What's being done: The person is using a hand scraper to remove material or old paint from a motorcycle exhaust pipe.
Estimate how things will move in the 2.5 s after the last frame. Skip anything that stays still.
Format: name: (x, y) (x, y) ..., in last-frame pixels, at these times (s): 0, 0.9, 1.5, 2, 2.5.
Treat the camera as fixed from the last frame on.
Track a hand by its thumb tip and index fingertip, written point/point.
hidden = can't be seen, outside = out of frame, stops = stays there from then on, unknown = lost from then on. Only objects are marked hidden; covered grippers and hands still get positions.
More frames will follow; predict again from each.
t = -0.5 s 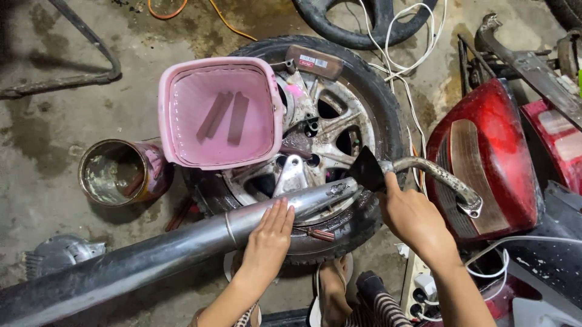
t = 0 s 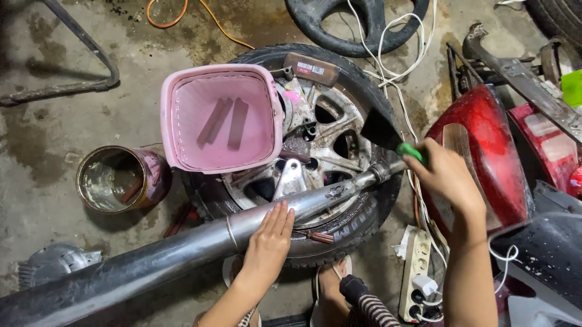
green-handled metal scraper: (395, 143) (356, 130) (358, 132) (343, 151) hidden
left hand: (283, 235)/(289, 209) (281, 236)/(290, 206) (282, 232)/(289, 205) (269, 237)/(259, 217) (226, 313)/(205, 297)
right hand: (407, 160)/(418, 153) (370, 139)/(375, 122) (399, 130)/(401, 127) (326, 179)/(340, 181) (288, 231)/(227, 203)

